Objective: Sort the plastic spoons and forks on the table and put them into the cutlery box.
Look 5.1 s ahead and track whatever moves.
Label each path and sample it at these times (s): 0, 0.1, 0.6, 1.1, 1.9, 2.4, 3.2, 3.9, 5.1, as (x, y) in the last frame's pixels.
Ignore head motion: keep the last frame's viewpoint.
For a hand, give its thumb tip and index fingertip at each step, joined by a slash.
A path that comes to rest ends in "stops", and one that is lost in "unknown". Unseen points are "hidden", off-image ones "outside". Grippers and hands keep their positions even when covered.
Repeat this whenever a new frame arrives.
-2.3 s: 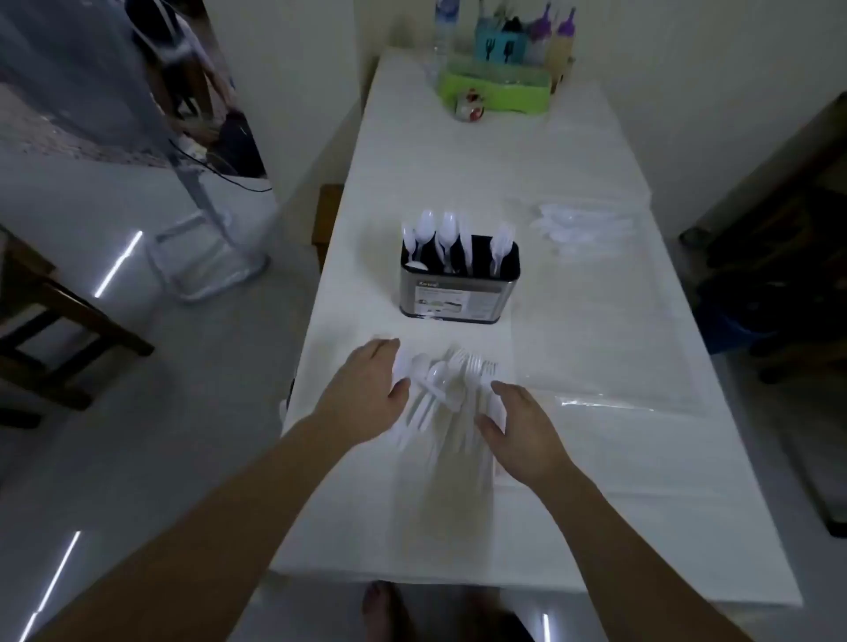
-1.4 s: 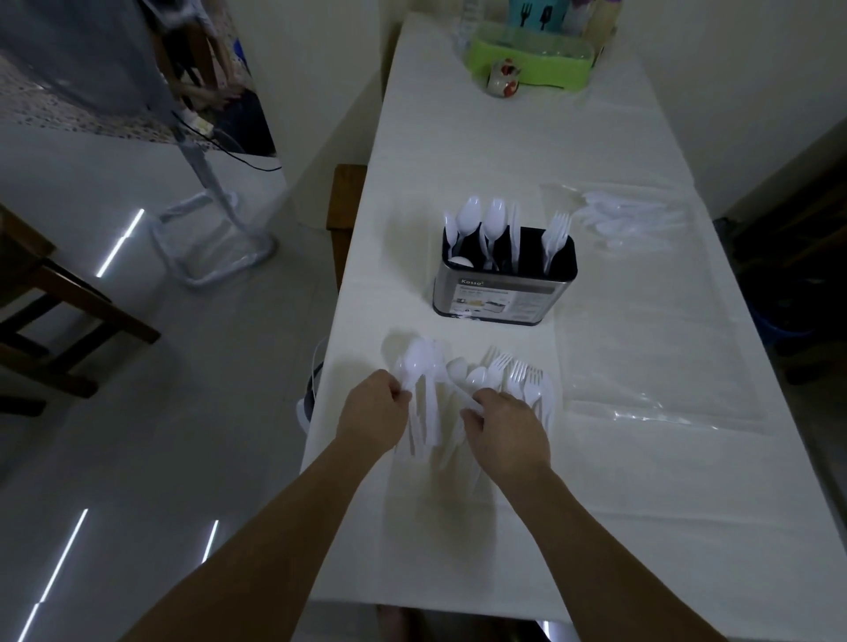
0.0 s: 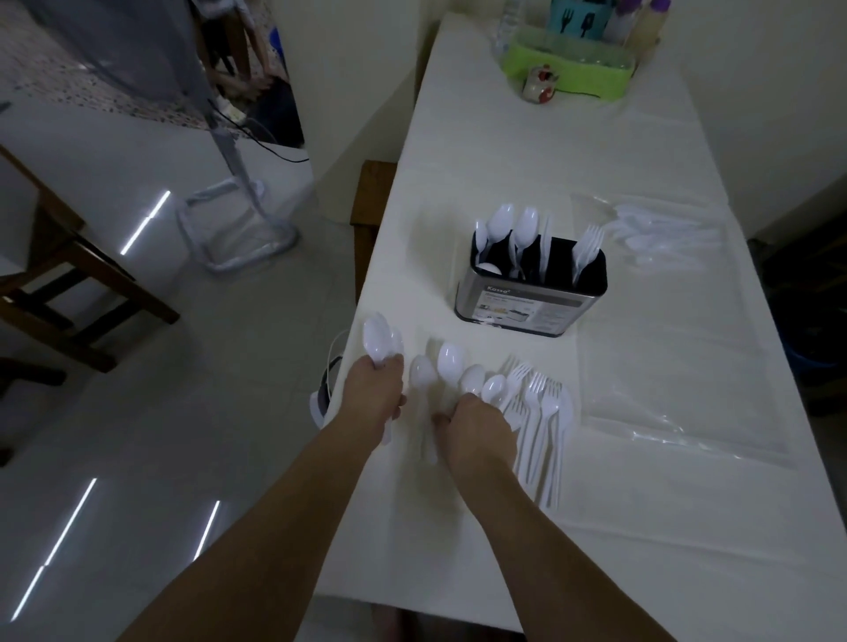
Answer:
bunch of white plastic spoons: (381, 355) (383, 359) (399, 361) (370, 357) (358, 369) (408, 374) (429, 368) (445, 371) (395, 364)
bunch of white plastic forks: (516, 387) (516, 387) (516, 387) (516, 387) (516, 387) (516, 387) (516, 387) (497, 385) (486, 378)
left hand: (395, 357)/(401, 371) (398, 365)/(401, 375) (426, 372)/(423, 382) (393, 359)/(396, 380) (383, 378)/(384, 392) (425, 397)/(409, 409) (437, 398)/(426, 406) (436, 394)/(429, 396) (419, 366)/(422, 384)
right hand: (444, 409)/(455, 419) (445, 410)/(450, 425) (458, 408)/(442, 425) (419, 405)/(416, 426) (425, 424)/(431, 435) (455, 415)/(466, 425) (470, 413)/(483, 427) (480, 421)/(479, 438) (452, 409)/(490, 423)

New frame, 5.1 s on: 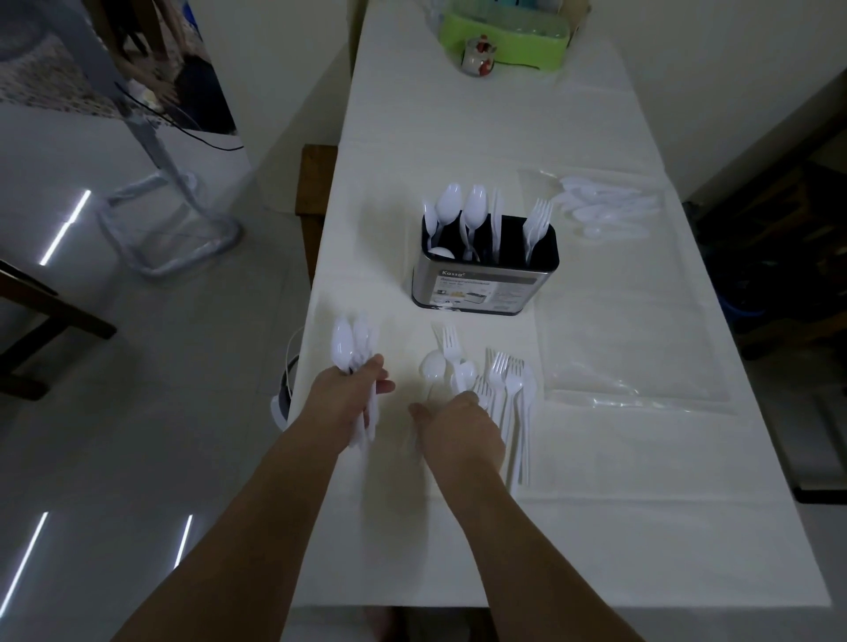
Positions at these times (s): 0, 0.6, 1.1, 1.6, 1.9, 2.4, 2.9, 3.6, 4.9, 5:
bunch of white plastic spoons: (355, 360) (356, 361) (351, 367) (373, 371) (413, 378) (408, 372) (396, 366) (442, 377) (426, 302) (427, 295)
bunch of white plastic forks: (458, 365) (458, 365) (435, 368) (489, 379) (485, 409) stops
left hand: (380, 359)/(385, 377) (386, 357)/(382, 378) (381, 366)/(377, 388) (402, 378)/(395, 396) (435, 396)/(418, 410) (421, 394)/(416, 410) (418, 374)/(424, 393) (473, 399)/(465, 416) (458, 310)/(469, 315) (460, 306)/(471, 302)
right hand: (418, 399)/(458, 408) (402, 415)/(453, 411) (466, 396)/(475, 386) (488, 400)/(502, 408) (447, 408)/(452, 423) (432, 400)/(428, 409) (437, 397)/(427, 399) (444, 354)/(455, 324) (486, 253)/(488, 245) (490, 250)/(493, 245)

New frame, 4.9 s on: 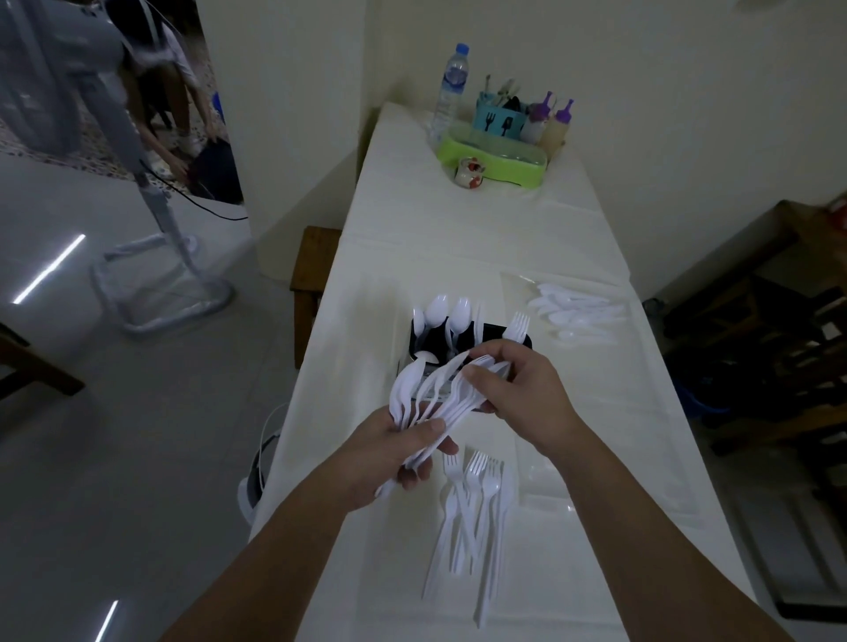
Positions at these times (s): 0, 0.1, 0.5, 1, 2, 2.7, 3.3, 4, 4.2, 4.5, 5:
bunch of white plastic spoons: (410, 408) (412, 402) (413, 389) (388, 364) (378, 365) (374, 367) (375, 366) (386, 357) (410, 355) (441, 348) (438, 350)
bunch of white plastic spoons: (463, 394) (464, 393) (468, 380) (525, 316) (489, 322) (480, 319) (480, 323) (477, 314) stops
left hand: (440, 419)/(451, 423) (442, 415)/(453, 411) (443, 407)/(456, 404) (421, 368)/(432, 368) (414, 367)/(421, 364) (405, 369)/(415, 367) (412, 370)/(417, 367) (412, 364)/(427, 360) (438, 360)/(451, 352) (466, 366)/(473, 368) (460, 361)/(468, 344)
right hand: (469, 367)/(471, 360) (472, 364)/(476, 360) (472, 352)/(471, 348) (540, 285)/(544, 285) (502, 289)/(506, 286) (483, 292)/(487, 281) (482, 302)/(482, 289) (482, 288)/(481, 278) (495, 295)/(493, 286) (480, 294)/(483, 282) (483, 291)/(483, 280)

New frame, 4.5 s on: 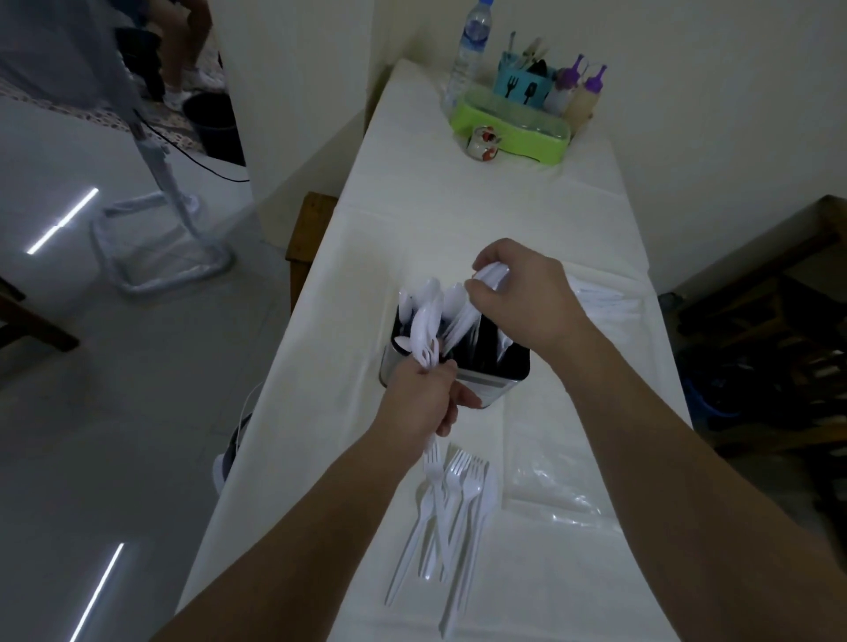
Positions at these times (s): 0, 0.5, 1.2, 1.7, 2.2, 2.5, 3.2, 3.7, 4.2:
bunch of white plastic spoons: (425, 339) (419, 342) (414, 342) (406, 345) (396, 357) (427, 379) (425, 449) (435, 423) (458, 409)
bunch of white plastic spoons: (471, 308) (471, 306) (462, 312) (457, 326) stops
left hand: (451, 361)/(458, 364) (445, 354)/(455, 337) (441, 357)/(449, 336) (435, 359)/(453, 343) (430, 368)/(444, 368) (438, 390)/(459, 427) (444, 494)/(456, 490) (444, 453)/(451, 415) (465, 443)/(485, 410)
right hand: (473, 281)/(478, 267) (477, 279)/(478, 265) (449, 318)/(453, 301) (452, 330)/(460, 294) (512, 349)/(503, 312) (485, 357)/(481, 342) (447, 431)/(418, 381) (427, 425)/(430, 415) (479, 399)/(460, 399)

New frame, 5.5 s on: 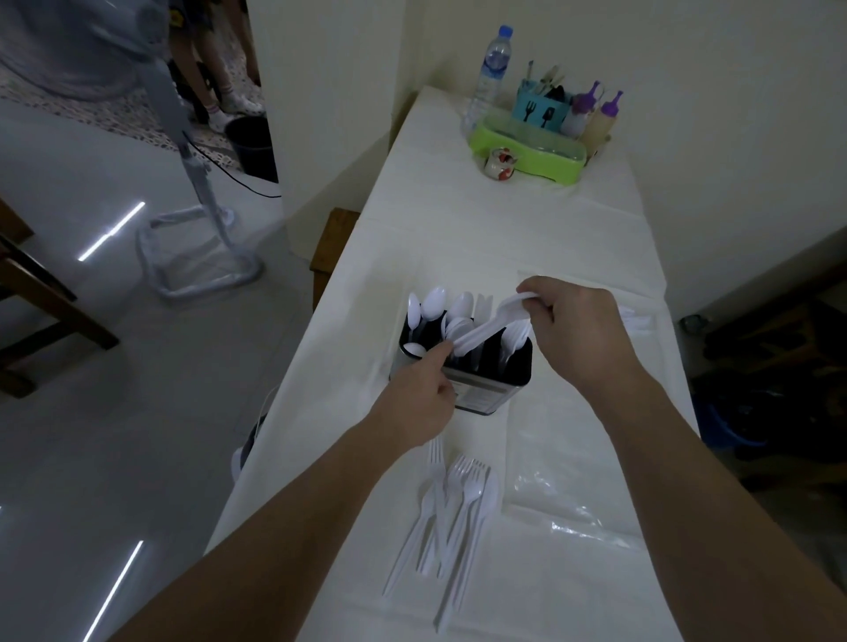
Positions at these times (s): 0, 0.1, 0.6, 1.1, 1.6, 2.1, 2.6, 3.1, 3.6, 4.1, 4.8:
bunch of white plastic spoons: (488, 326) (489, 326) (469, 339) (460, 346) stops
bunch of white plastic knives: (471, 547) (471, 547) (471, 547) (471, 547) (471, 547) (484, 519) (478, 526) (399, 509) (386, 503) (399, 508) (391, 498)
left hand: (445, 380)/(451, 337) (442, 379)/(451, 342) (450, 364)/(452, 341) (448, 354)/(452, 340) (432, 365)/(432, 328) (417, 488)/(417, 484) (460, 517)/(450, 548) (401, 501)/(414, 519) (394, 517)/(396, 537) (408, 524)/(400, 545) (399, 525)/(389, 544)
right hand: (537, 294)/(520, 287) (537, 293)/(520, 284) (495, 320)/(490, 330) (483, 353)/(480, 355) (501, 377)/(495, 364) (461, 539)/(471, 567) (454, 556)/(458, 566) (471, 580)/(470, 597) (403, 569)/(396, 580) (466, 591)/(465, 601) (453, 555)/(453, 570)

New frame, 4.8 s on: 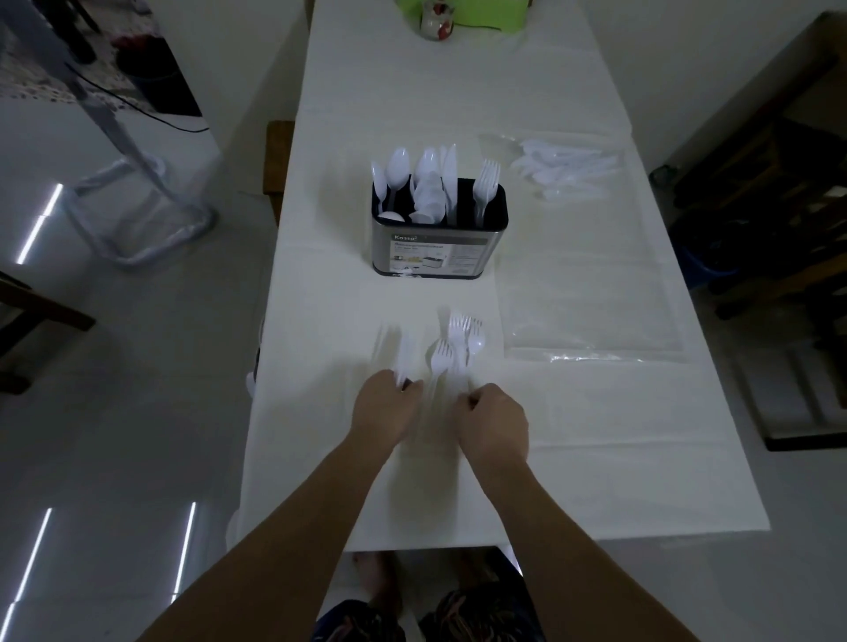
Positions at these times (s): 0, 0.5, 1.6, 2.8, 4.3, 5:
bunch of white plastic knives: (401, 364) (419, 361) (478, 244) (502, 138) (453, 186) (453, 186)
bunch of white plastic forks: (442, 368) (442, 368) (442, 368) (442, 368) (453, 363) (459, 346)
bunch of white plastic forks: (464, 355) (488, 370) (485, 370) (485, 370) (485, 370) (494, 360)
left hand: (414, 383)/(410, 401) (422, 367)/(416, 385) (487, 276)/(499, 269) (440, 250)/(435, 240) (433, 377)/(422, 381) (452, 361)/(437, 360)
right hand: (468, 395)/(471, 409) (481, 410)/(489, 420) (476, 250)/(474, 238) (529, 93)/(525, 107) (503, 277)/(508, 267) (483, 393)/(489, 405)

